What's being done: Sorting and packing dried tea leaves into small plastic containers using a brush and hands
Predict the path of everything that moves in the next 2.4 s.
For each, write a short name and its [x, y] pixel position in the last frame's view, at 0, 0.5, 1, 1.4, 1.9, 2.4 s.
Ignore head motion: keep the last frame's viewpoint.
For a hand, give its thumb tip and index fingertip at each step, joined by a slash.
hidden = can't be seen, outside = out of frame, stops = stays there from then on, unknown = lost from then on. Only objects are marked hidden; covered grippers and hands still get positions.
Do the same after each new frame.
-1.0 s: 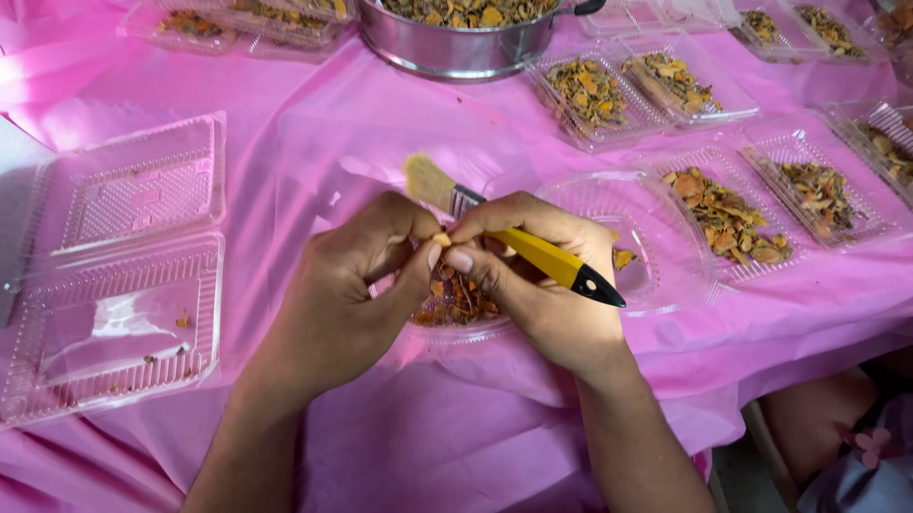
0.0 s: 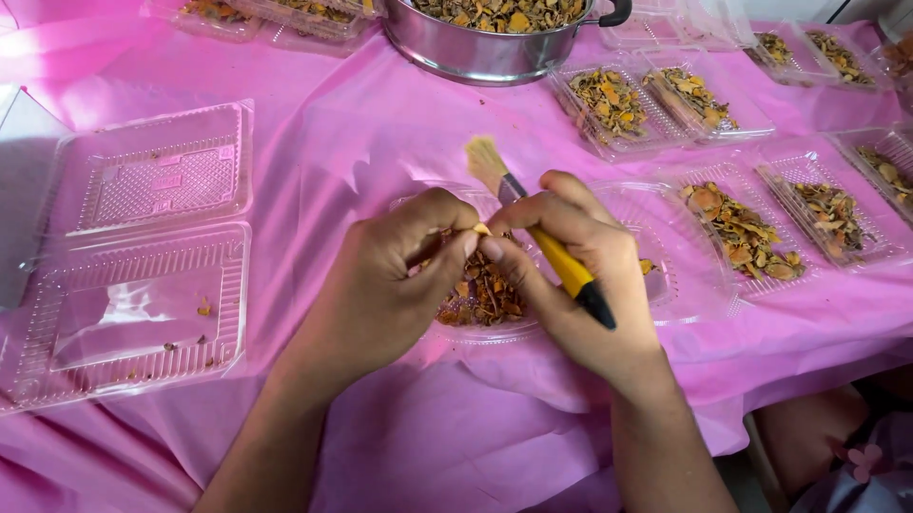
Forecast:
yellow-handled brush with black tip: [544, 238] [632, 222] [515, 247] [504, 254] [506, 254] [513, 235]
left hand: [471, 237]/[473, 255] [419, 233]/[414, 251] [421, 235]/[422, 256] [415, 226]/[402, 259] [423, 227]/[409, 257] [424, 226]/[420, 256]
right hand: [499, 232]/[497, 235] [617, 246]/[562, 201] [501, 291]/[485, 294] [482, 293]/[457, 284] [513, 295]/[462, 284] [503, 280]/[482, 277]

